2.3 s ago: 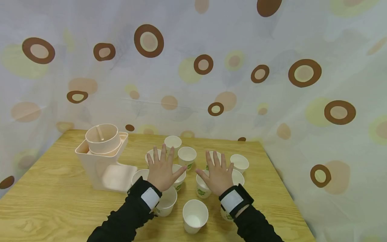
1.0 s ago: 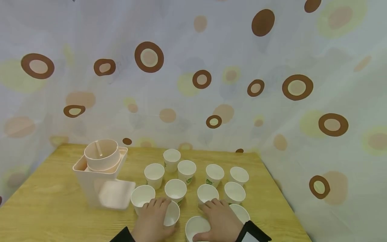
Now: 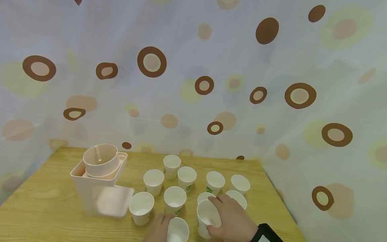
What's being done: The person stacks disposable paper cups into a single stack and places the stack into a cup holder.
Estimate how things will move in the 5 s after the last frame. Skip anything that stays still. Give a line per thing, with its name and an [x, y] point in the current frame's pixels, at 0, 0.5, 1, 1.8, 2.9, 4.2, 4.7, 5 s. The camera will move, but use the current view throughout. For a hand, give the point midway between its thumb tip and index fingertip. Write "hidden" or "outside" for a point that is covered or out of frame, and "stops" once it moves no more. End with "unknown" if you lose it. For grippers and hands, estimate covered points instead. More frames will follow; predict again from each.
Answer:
white paper cup: [178, 231] [186, 232] [188, 229] [189, 229] [186, 231] [187, 231] [191, 230] [192, 229]
white paper cup: [207, 218] [209, 210] [202, 208] [195, 211] [192, 218] [190, 223] [192, 222] [193, 222]
white paper cup: outside outside outside outside outside outside outside [231, 218]
left hand: [185, 225] [194, 225] [196, 222] stops
right hand: [212, 208] [214, 202] [207, 200] [201, 205] [196, 214] [194, 217] [234, 216] [235, 222]

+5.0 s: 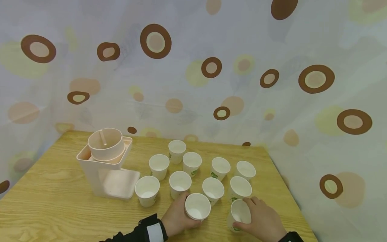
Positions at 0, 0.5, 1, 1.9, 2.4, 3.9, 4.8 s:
white paper cup: [239, 214] [239, 215] [231, 208] [219, 192] [209, 192] [195, 200] [193, 203]
right hand: [239, 209] [239, 208] [233, 201] [223, 185] [213, 185] [200, 197] [200, 200]

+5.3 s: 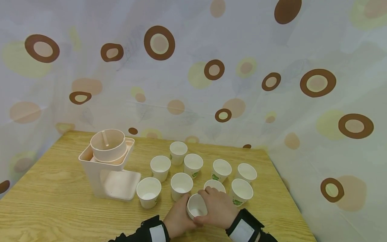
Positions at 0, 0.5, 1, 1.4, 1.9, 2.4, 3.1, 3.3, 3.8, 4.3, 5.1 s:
white paper cup: [192, 217] [193, 218] [199, 218] stops
white paper cup: [214, 186] [214, 186] [214, 186] [215, 193] [212, 194] [216, 193] [220, 193] [220, 193] [219, 193] [209, 196] [201, 205]
right hand: [201, 204] [201, 203] [220, 185] [216, 188] [217, 189] [221, 185] [225, 183] [226, 183] [224, 182] [216, 185] [208, 195]

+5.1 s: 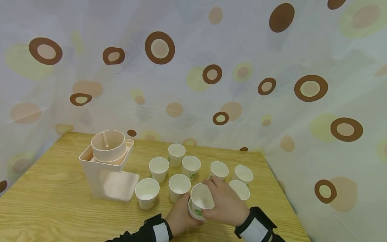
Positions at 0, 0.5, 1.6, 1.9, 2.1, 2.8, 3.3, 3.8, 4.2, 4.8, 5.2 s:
white paper cup: [240, 191] [240, 191] [240, 191] [240, 191] [240, 191] [240, 191] [236, 192] [229, 189] [224, 186] [214, 190] [208, 194]
right hand: [207, 195] [205, 196] [203, 200] [203, 201] [202, 202] [232, 181] [239, 186] [232, 183] [223, 179] [213, 183] [208, 186]

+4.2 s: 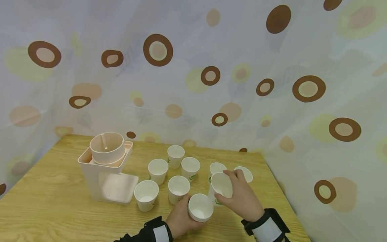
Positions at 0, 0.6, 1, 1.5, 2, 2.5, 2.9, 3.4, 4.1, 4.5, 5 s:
white paper cup: [220, 188] [209, 191] [204, 195] [200, 198] [199, 202] [199, 203] [199, 203] [198, 205] [201, 206] stops
right hand: [222, 180] [212, 184] [207, 187] [204, 192] [202, 195] [202, 197] [201, 198] [200, 201] [238, 168] [247, 169] [248, 171]

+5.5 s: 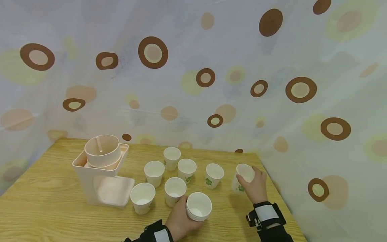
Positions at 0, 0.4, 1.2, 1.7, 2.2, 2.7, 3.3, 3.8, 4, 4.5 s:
white paper cup: [243, 177] [235, 172] [205, 186] [201, 192] [200, 194] [200, 195] [199, 196] stops
right hand: [248, 169] [238, 164] [208, 176] [204, 184] [203, 187] [203, 188] [202, 190] stops

